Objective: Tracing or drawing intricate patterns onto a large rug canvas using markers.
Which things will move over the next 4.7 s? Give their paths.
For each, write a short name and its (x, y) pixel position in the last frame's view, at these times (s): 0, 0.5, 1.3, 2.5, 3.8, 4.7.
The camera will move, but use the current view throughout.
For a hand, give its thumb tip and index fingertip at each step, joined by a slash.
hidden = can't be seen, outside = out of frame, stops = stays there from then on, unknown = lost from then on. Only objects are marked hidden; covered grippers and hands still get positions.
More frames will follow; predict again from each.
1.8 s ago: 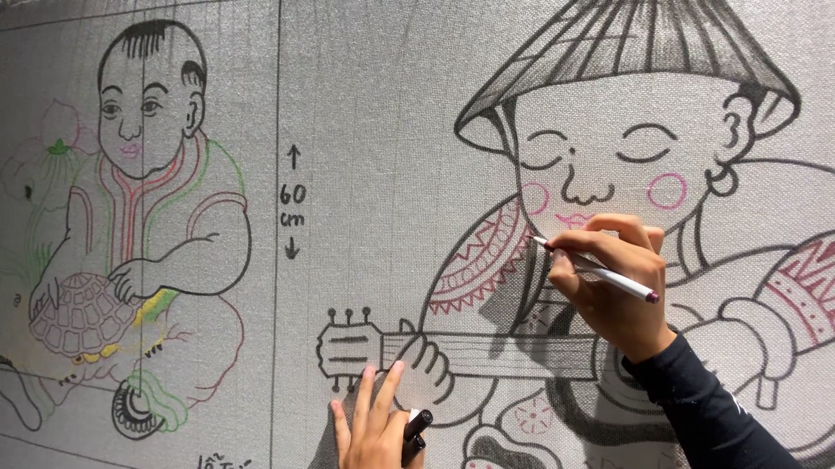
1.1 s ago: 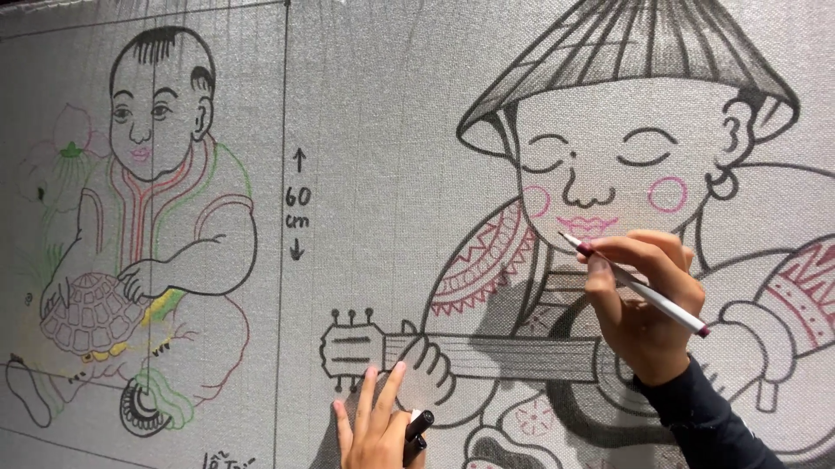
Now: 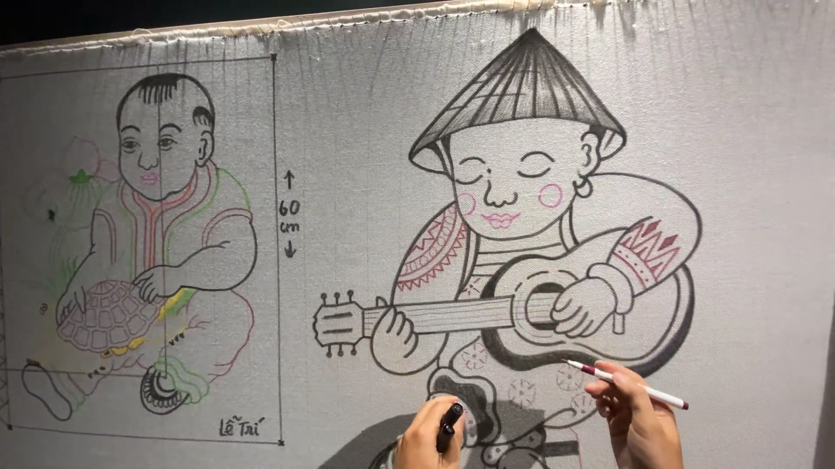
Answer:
white marker with maroon ends: (628, 384) (616, 391) (556, 362) (446, 305) (450, 303) (464, 301)
bunch of black-capped markers: (447, 426) (434, 423) (408, 407) (401, 383) stops
left hand: (459, 414)/(454, 398) (448, 413)/(443, 404) (414, 401)/(408, 392) (403, 387)/(399, 372) stops
right hand: (622, 373)/(603, 365) (611, 383)/(595, 378) (545, 352)/(535, 347) (429, 296)/(432, 287) (433, 295)/(436, 286) (447, 293)/(450, 283)

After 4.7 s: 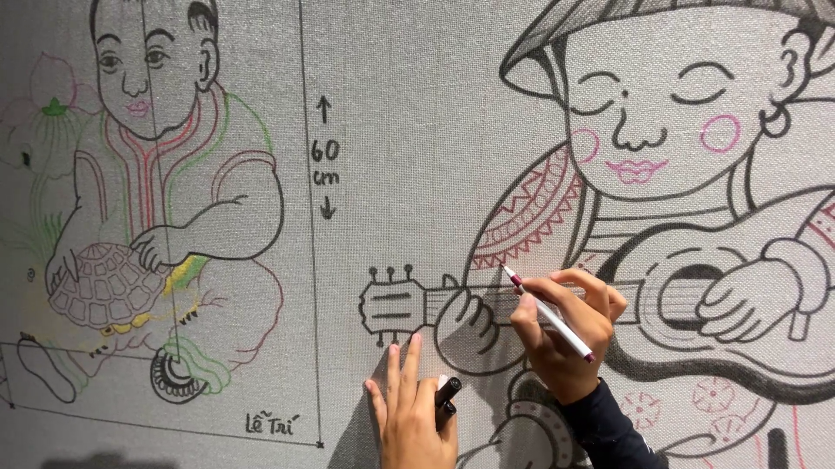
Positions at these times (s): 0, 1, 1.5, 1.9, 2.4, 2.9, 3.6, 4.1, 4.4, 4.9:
white marker with maroon ends: (549, 314) (571, 305) (601, 302) (587, 302) (587, 301) (596, 292) (623, 276) (617, 281) (616, 276) (621, 270)
right hand: (522, 301)/(526, 285) (546, 290)/(547, 275) (576, 287)/(576, 270) (558, 289)/(559, 273) (557, 289)/(559, 274) (566, 279)/(566, 265) (596, 262)/(596, 247) (585, 269)/(586, 257) (585, 268)/(585, 254) (594, 257)/(591, 245)

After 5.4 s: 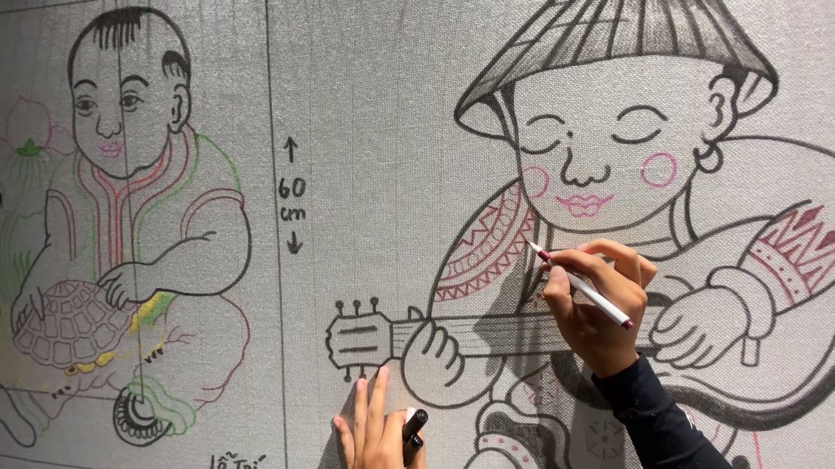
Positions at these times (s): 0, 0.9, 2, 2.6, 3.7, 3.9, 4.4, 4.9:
white marker with maroon ends: (582, 285) (584, 275) (573, 293) (560, 311) (527, 330) (519, 332) (502, 335) (491, 336)
right hand: (556, 272)/(555, 261) (559, 261)/(562, 246) (547, 282)/(546, 269) (529, 299)/(531, 287) (499, 322)/(500, 309) (491, 324)/(492, 312) (477, 328)/(479, 315) (465, 331)/(466, 316)

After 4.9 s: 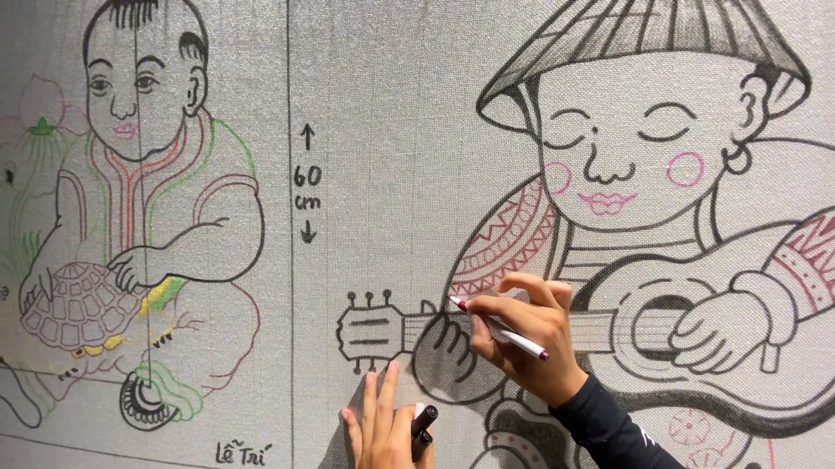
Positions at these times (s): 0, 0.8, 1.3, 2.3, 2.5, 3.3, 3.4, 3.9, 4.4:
white marker with maroon ends: (500, 327) (520, 324) (534, 322) (569, 310) (591, 307) (683, 349) (715, 366) (759, 458) outside
bunch of black-capped markers: (421, 431) (419, 430) (418, 431) (418, 429) (417, 429) (450, 431) (465, 437) outside outside
left hand: (424, 431)/(417, 417) (421, 427)/(414, 415) (421, 426)/(413, 416) (420, 421)/(414, 413) (424, 412)/(413, 414) (452, 426)/(446, 415) (469, 433)/(462, 418) outside outside
right hand: (473, 322)/(475, 307) (491, 318)/(493, 305) (503, 315)/(505, 302) (537, 299)/(538, 287) (556, 293)/(558, 280) (653, 331)/(644, 314) (681, 351)/(669, 332) (735, 439)/(712, 426) outside

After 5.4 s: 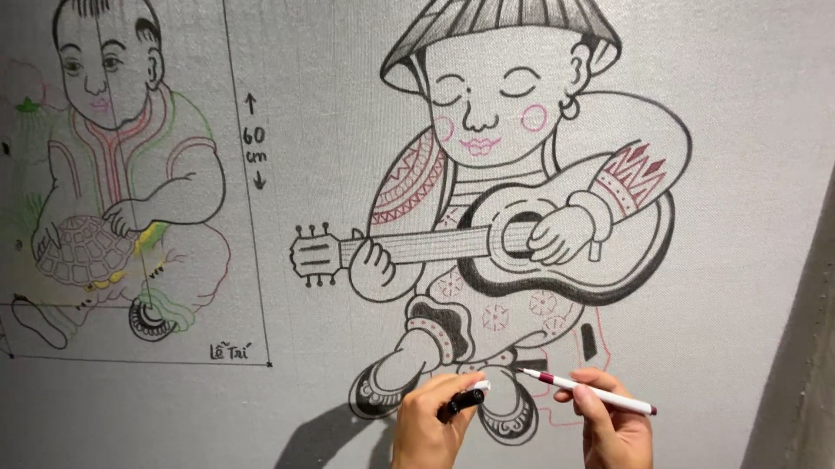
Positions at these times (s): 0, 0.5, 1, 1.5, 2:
white marker with maroon ends: (591, 391) (575, 400) (574, 407) (608, 424) (599, 420)
bunch of black-capped markers: (457, 405) (459, 404) (495, 431) (540, 458) (523, 448)
left hand: (479, 397)/(477, 373) (481, 399)/(482, 370) (513, 431)/(516, 400) (547, 461)/(555, 439) (548, 459)/(546, 447)
right hand: (583, 389)/(578, 377) (563, 399)/(559, 390) (562, 406)/(557, 400) (590, 417)/(586, 424) (574, 418)/(563, 424)

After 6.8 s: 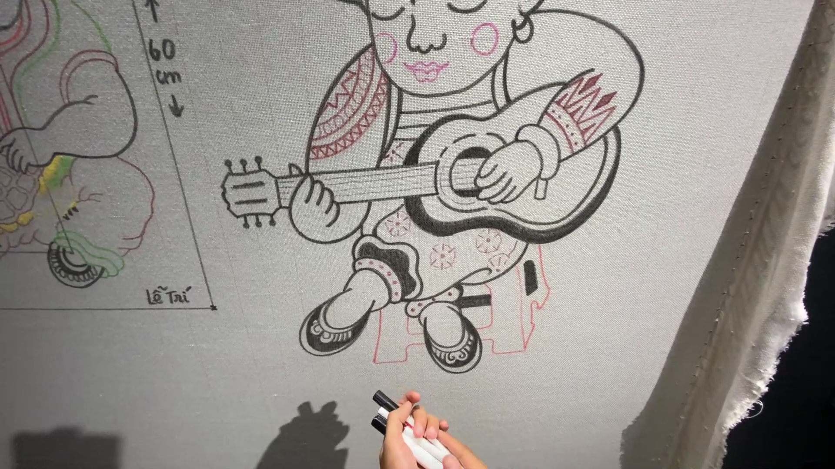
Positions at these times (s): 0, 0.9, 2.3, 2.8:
white marker with maroon ends: (415, 444) outside hidden outside
bunch of black-capped markers: (415, 438) outside outside outside
left hand: (406, 402)/(417, 398) (385, 430)/(404, 437) outside (419, 460)/(430, 452)
right hand: (447, 459)/(428, 436) (468, 462)/(457, 448) unknown

